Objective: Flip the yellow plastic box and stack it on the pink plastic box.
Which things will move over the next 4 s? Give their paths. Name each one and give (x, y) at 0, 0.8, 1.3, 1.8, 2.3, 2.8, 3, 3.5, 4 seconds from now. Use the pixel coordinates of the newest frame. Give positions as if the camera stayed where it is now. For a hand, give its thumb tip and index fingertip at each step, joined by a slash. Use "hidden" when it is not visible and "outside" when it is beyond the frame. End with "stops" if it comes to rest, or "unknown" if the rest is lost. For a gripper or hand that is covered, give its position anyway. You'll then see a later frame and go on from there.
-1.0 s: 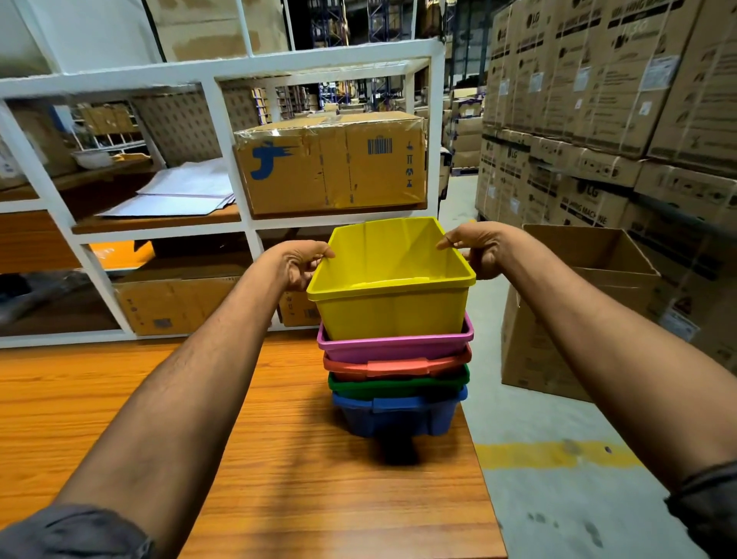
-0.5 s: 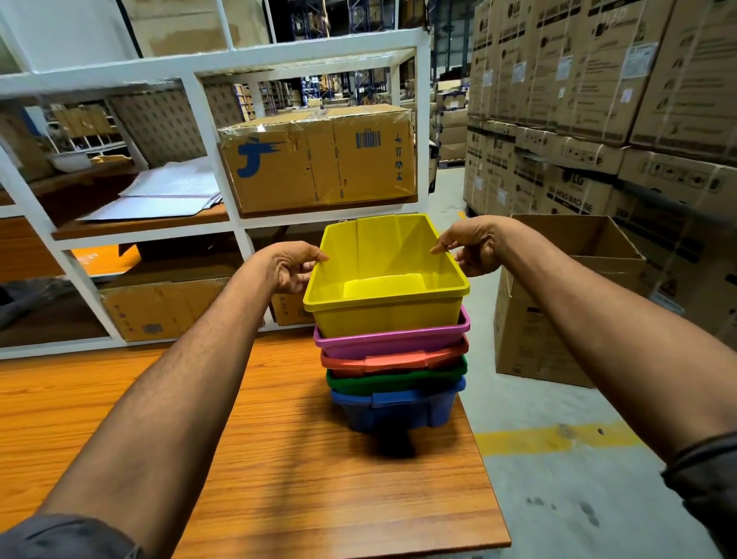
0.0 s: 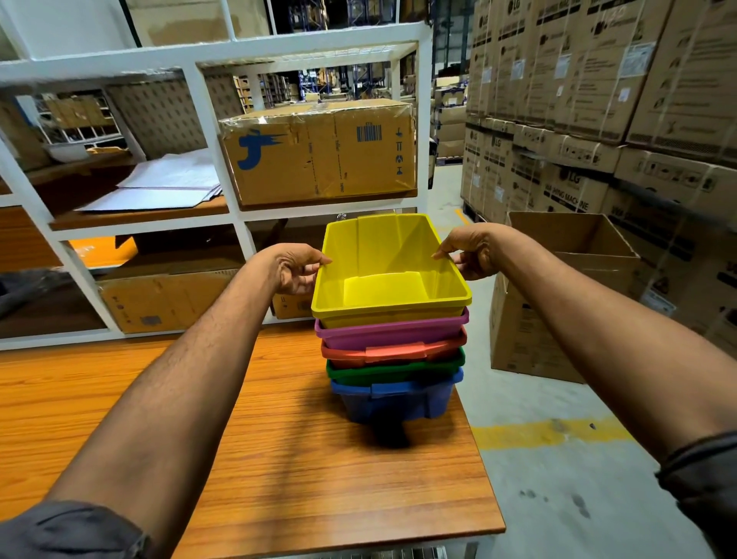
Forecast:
yellow plastic box: (388, 270) (389, 274) (387, 278) (388, 275) (391, 262) (391, 251) (387, 213) (339, 158) (318, 155)
left hand: (332, 266)/(332, 267) (322, 269)/(324, 263) (324, 293)/(323, 285) (332, 287)/(327, 282) (329, 260)/(321, 260) (323, 237)/(316, 240) (307, 192)/(288, 162) (334, 74)/(355, 21) (266, 73)/(268, 50)
right hand: (437, 263)/(439, 261) (443, 263)/(442, 259) (448, 283)/(452, 274) (433, 279)/(446, 269) (449, 253)/(450, 256) (447, 222)/(449, 223) (440, 166)/(435, 165) (396, 109)/(381, 74) (419, 54)/(414, 10)

